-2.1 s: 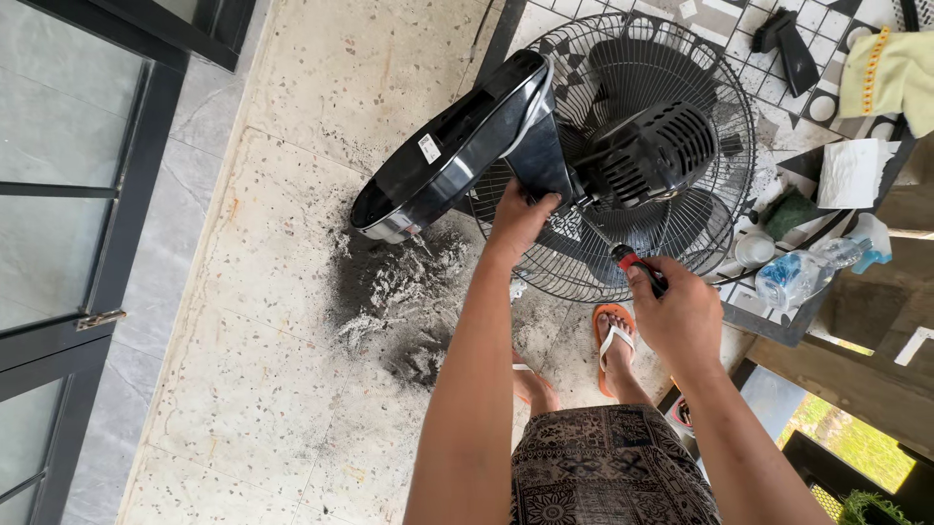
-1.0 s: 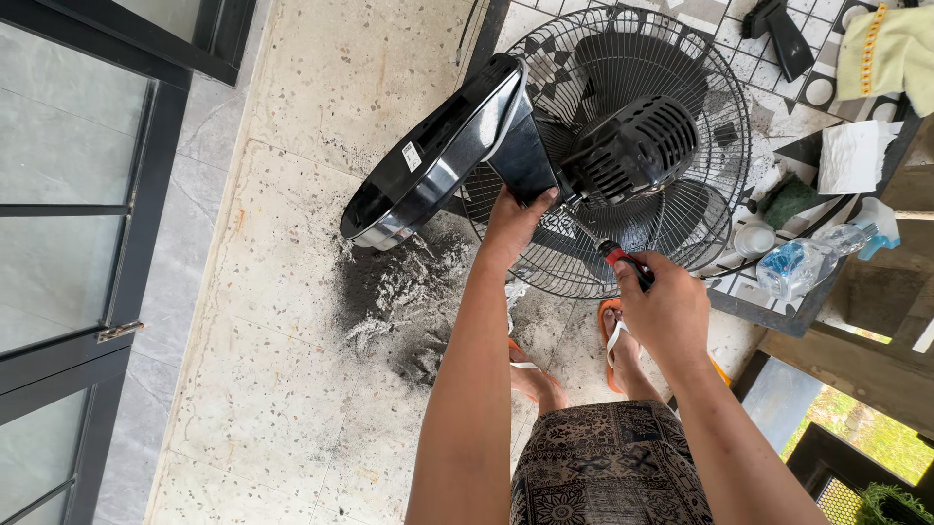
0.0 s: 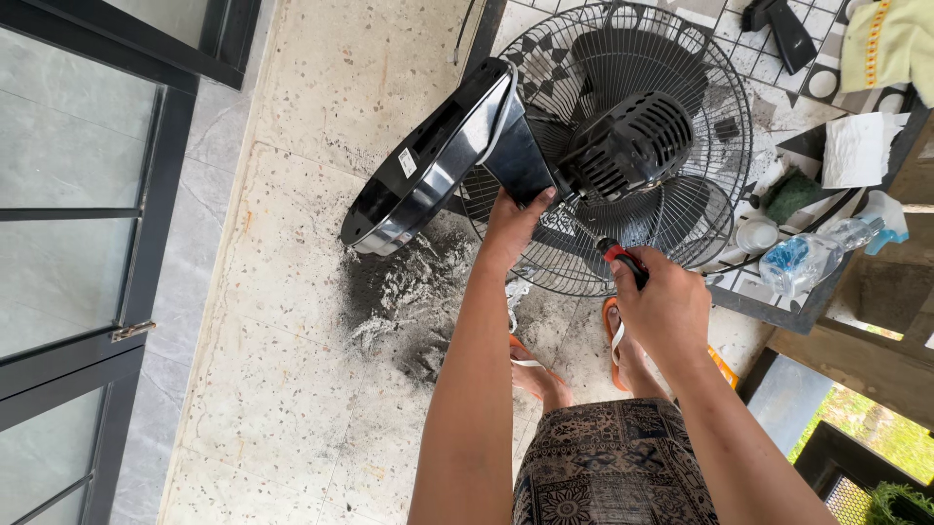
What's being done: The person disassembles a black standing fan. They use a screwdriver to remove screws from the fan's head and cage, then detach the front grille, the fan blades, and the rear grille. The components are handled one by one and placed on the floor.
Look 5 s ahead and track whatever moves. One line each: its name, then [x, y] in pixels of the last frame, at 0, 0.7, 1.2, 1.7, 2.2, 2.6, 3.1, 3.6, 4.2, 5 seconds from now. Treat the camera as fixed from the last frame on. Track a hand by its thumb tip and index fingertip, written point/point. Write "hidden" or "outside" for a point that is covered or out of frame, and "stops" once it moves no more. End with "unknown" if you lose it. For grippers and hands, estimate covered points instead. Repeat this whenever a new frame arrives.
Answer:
right hand: [617, 262]/[628, 256] [615, 264]/[624, 267] [619, 252]/[627, 255] [633, 242]/[617, 259] [631, 253]/[639, 256] [629, 248]/[634, 259] [640, 240]/[630, 259] [646, 245]/[628, 264] [604, 252]/[622, 246] [633, 258]/[627, 236]

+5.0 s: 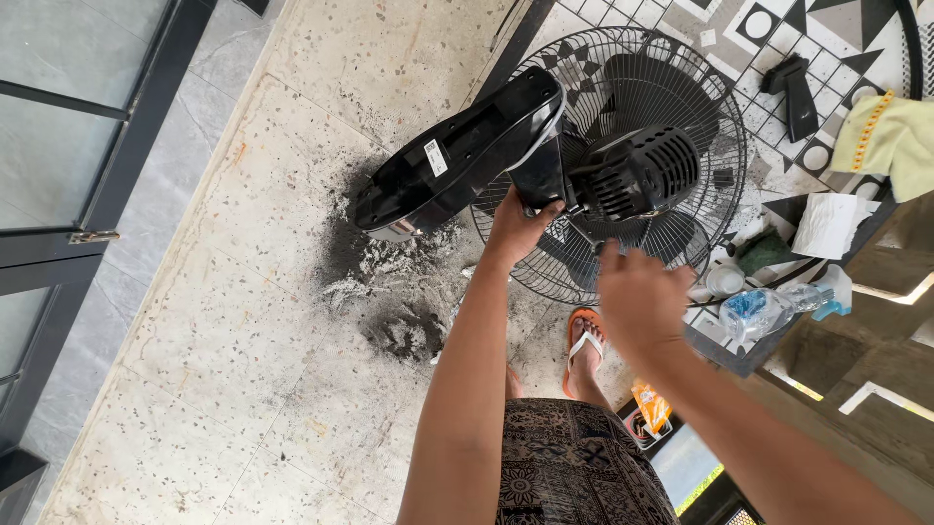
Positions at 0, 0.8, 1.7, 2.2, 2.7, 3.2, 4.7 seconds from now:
red and black screwdriver: [601, 252] [607, 265] [598, 261] [602, 255] [636, 320] [755, 270] [714, 170]
left hand: [564, 206]/[543, 188] [567, 204]/[543, 180] [556, 216]/[530, 181] [561, 214]/[562, 228] [573, 248]/[577, 249] [711, 297]/[717, 277] [551, 173]/[524, 159]
right hand: [617, 276]/[616, 255] [627, 264]/[617, 284] [604, 269]/[600, 271] [612, 294]/[597, 264] [648, 343]/[653, 317] [734, 288]/[730, 294] [630, 207]/[679, 178]

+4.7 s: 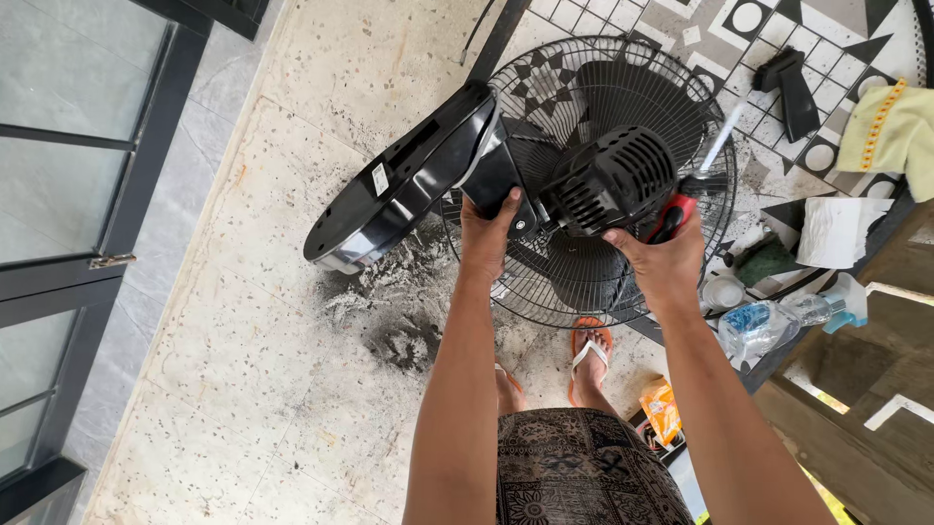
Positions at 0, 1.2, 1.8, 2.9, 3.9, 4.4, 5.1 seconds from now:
black electric fan: [547, 182] [544, 178] [607, 126] [757, 71] [574, 162] [536, 173] [545, 170]
red and black screwdriver: [690, 187] [623, 130] outside outside [689, 60] [607, 89] [729, 203]
left hand: [522, 193]/[499, 176] [526, 170]/[498, 156] [632, 0]/[561, 13] [804, 96]/[569, 54] [412, 240]/[390, 164] [525, 197]/[473, 133] [584, 119]/[509, 78]
right hand: [601, 230]/[655, 195] [581, 212]/[647, 152] [737, 89]/[798, 63] [788, 49]/[826, 19] [609, 141]/[633, 158] [574, 175]/[577, 161] [665, 250]/[665, 234]

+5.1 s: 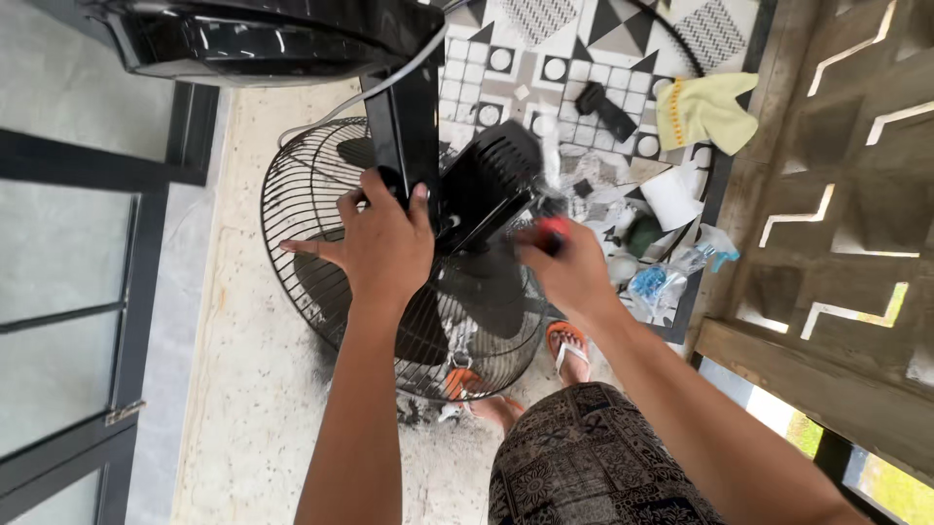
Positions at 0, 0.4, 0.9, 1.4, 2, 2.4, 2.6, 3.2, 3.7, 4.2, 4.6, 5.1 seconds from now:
black electric fan: [430, 226] [439, 210] [444, 213] [457, 202] [471, 196] [472, 199] [471, 196] [481, 205] [484, 203] [473, 210] stops
red and black screwdriver: [552, 211] [637, 199] [599, 96] [640, 90] [651, 71] [651, 85] [652, 99] [616, 233] [608, 243] stops
small metal screw: hidden hidden hidden hidden hidden hidden hidden hidden hidden [587, 201] [497, 197] [494, 206]
left hand: [419, 195]/[369, 182] [440, 185]/[396, 169] [434, 205]/[393, 168] [469, 176]/[395, 129] [480, 183]/[418, 116] [478, 200]/[414, 127] [479, 203]/[425, 120] [488, 203]/[425, 135] [496, 200]/[423, 136] [480, 168]/[422, 146] [485, 151]/[435, 145] [487, 155]/[435, 148]
right hand: [522, 256]/[521, 245] [582, 239]/[595, 248] [506, 162]/[542, 152] [532, 150]/[565, 146] [543, 133]/[570, 129] [550, 136]/[566, 132] [554, 147]/[569, 143] [588, 249]/[611, 258] [632, 223]/[632, 212] [593, 205]/[589, 198] [503, 202]/[504, 195] [500, 217]/[502, 207]

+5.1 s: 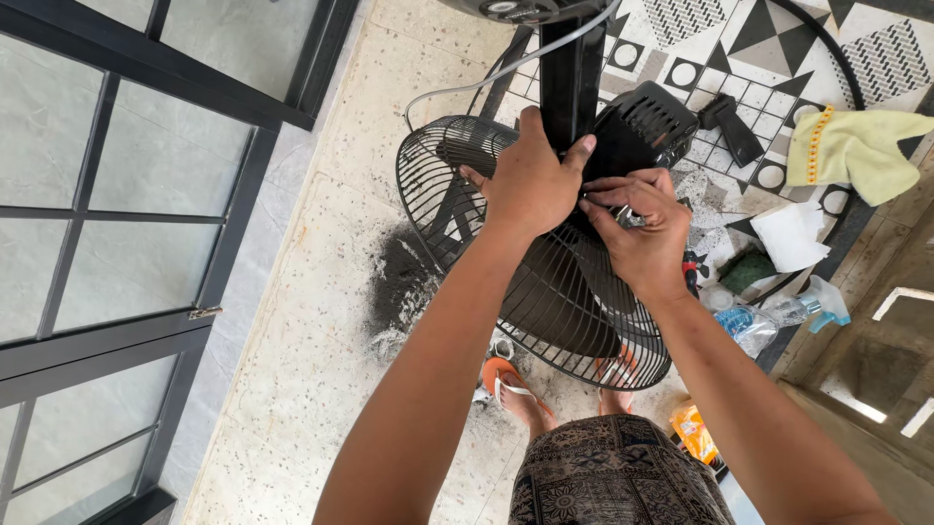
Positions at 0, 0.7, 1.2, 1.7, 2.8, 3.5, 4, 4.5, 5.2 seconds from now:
red and black screwdriver: [690, 265] [690, 265] hidden hidden hidden [721, 249] [694, 231] [704, 228] [691, 221]
left hand: [591, 141]/[537, 125] [595, 138]/[549, 121] [589, 141]/[539, 121] [611, 141]/[553, 112] [602, 146]/[542, 119] [605, 156]/[549, 122] [602, 148]/[536, 114] [599, 148]/[546, 123] [593, 149]/[535, 125]
right hand: [587, 209]/[591, 199] [590, 210]/[596, 202] [588, 212]/[593, 200] [609, 208]/[602, 195] [618, 217]/[621, 197] [707, 265]/[714, 267] [702, 255]/[739, 240] [719, 248]/[750, 240] [711, 234]/[727, 220]

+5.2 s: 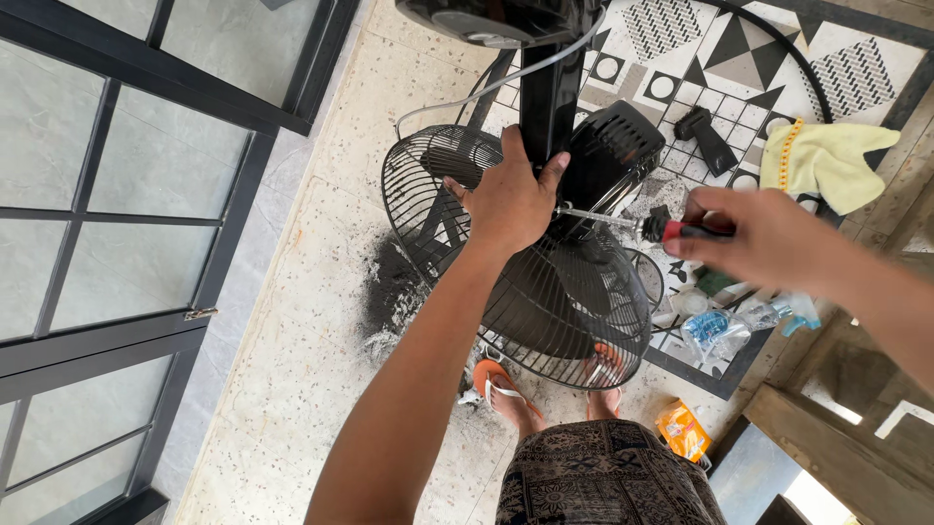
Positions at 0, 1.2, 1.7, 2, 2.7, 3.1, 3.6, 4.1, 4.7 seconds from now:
black electric fan: [540, 201] [547, 207] [542, 205] [543, 203] [543, 206] [537, 205] [532, 207] [544, 198] [567, 183]
red and black screwdriver: [657, 227] [662, 230] [654, 244] [653, 245] [652, 247] [648, 240] [682, 241] [678, 250] [674, 257]
left hand: [565, 159]/[513, 136] [567, 166]/[513, 135] [565, 168]/[517, 146] [568, 171]/[513, 138] [563, 174]/[513, 141] [559, 176]/[504, 142] [549, 177]/[501, 151] [562, 163]/[513, 140] [564, 126]/[524, 129]
right hand: [677, 240]/[693, 227] [702, 264]/[711, 227] [695, 274]/[708, 247] [688, 244]/[692, 247] [676, 250]/[689, 258] [679, 273]/[683, 236] [718, 271]/[732, 249] [677, 278]/[690, 252] [596, 357]/[625, 285]

